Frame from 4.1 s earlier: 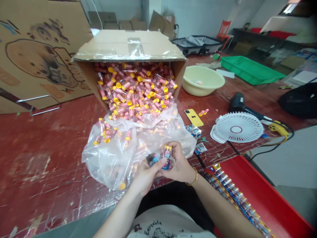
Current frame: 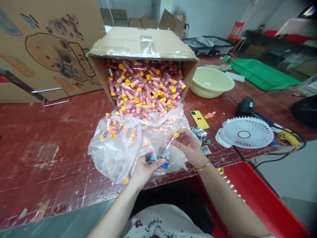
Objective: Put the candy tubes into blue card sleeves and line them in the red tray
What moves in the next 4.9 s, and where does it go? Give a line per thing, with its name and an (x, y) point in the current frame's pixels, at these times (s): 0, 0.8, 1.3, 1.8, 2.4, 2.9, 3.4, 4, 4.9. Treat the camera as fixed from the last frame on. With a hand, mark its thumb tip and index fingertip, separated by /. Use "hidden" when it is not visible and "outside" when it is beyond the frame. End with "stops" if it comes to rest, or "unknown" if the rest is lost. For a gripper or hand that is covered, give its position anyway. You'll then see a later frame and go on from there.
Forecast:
stack of blue printed sleeves: (158, 159) (157, 159) (159, 157) (159, 157) (180, 164) (185, 169) (190, 172) (154, 165) (152, 159)
pink candy tube with yellow cap: (172, 139) (167, 153) (174, 154) (174, 154) (239, 170) outside stops
left hand: (165, 160)/(162, 158) (167, 154)/(168, 154) (172, 159)/(172, 158) (173, 159)/(172, 158) (192, 163)/(186, 155) unknown
right hand: (173, 142)/(178, 136) (166, 166)/(169, 149) (165, 169)/(175, 150) (165, 170)/(175, 149) (240, 171)/(246, 169) outside outside (150, 119)/(150, 115) (165, 145)/(167, 134)

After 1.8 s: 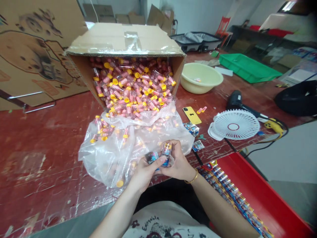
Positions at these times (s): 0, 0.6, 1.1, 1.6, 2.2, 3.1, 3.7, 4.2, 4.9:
stack of blue printed sleeves: (152, 157) (173, 162) (179, 166) (184, 169) (147, 165) (145, 160) (145, 156) (148, 157) (200, 174)
pink candy tube with yellow cap: (166, 153) (230, 162) outside stops
pink candy tube with yellow cap: hidden hidden hidden hidden hidden (157, 136) (158, 154) (160, 156) (251, 178)
left hand: (165, 158)/(165, 157) (184, 160)/(180, 152) unknown
right hand: (158, 169)/(167, 147) (231, 162)/(236, 161) outside outside (142, 118)/(141, 115) (156, 145)/(158, 133) (152, 171)/(156, 150) (153, 175)/(161, 147) (251, 179)/(254, 179)

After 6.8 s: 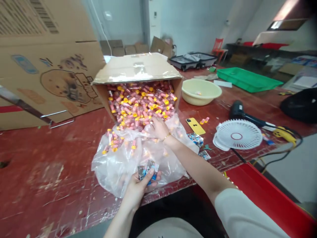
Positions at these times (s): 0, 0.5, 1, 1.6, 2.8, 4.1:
stack of blue printed sleeves: (148, 172) (142, 165) (151, 165) (150, 163) (157, 168) (171, 181)
pink candy tube with yellow cap: hidden (161, 127) (165, 144) (168, 145) (165, 155) (183, 162)
left hand: (154, 169)/(157, 170) (147, 161)/(150, 164) (159, 164)/(159, 163) (156, 162)/(157, 159) (163, 167)/(165, 165) (178, 180)/(177, 177)
right hand: (152, 127)/(150, 123) (157, 128)/(162, 128) (165, 150)/(168, 139) (166, 149)/(172, 143) (179, 138)/(179, 148) (183, 160)/(186, 154)

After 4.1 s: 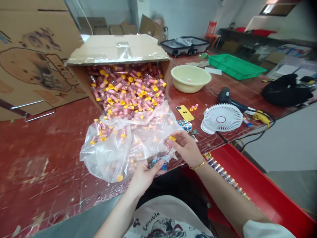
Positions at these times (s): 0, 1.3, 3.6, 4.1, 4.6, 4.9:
stack of blue printed sleeves: (158, 163) (157, 151) hidden hidden (186, 162) (178, 160)
pink candy tube with yellow cap: (170, 144) (166, 150) (285, 237) (284, 236) outside outside
left hand: (165, 161)/(165, 159) (166, 148)/(168, 150) unknown
right hand: (169, 142)/(173, 137) (159, 167)/(167, 145) (286, 230)/(290, 232) (283, 235)/outside outside (228, 168)/(227, 165)

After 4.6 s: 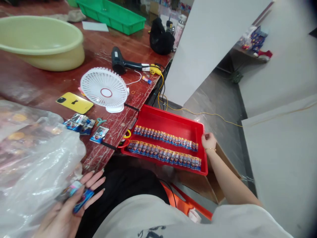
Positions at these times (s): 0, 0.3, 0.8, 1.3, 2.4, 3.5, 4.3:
stack of blue printed sleeves: (77, 195) (54, 212) outside outside outside outside outside
pink candy tube with yellow cap: hidden hidden hidden hidden outside outside (141, 133)
left hand: (86, 183)/(90, 173) (59, 205)/(74, 193) outside outside outside outside/(24, 209) (9, 222)/(34, 202)
right hand: (204, 136)/(204, 135) (136, 149)/(133, 147) outside unknown

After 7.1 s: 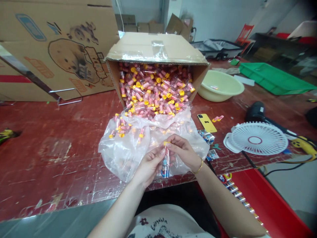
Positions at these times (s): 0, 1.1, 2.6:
stack of blue printed sleeves: (165, 167) (172, 159) hidden
pink candy tube with yellow cap: (166, 153) (173, 155) (240, 180)
left hand: (167, 151)/(169, 148) (173, 162)/(172, 157) (181, 153)/(170, 147)
right hand: (167, 146)/(168, 146) (165, 172)/(174, 148) (243, 176)/(249, 184)

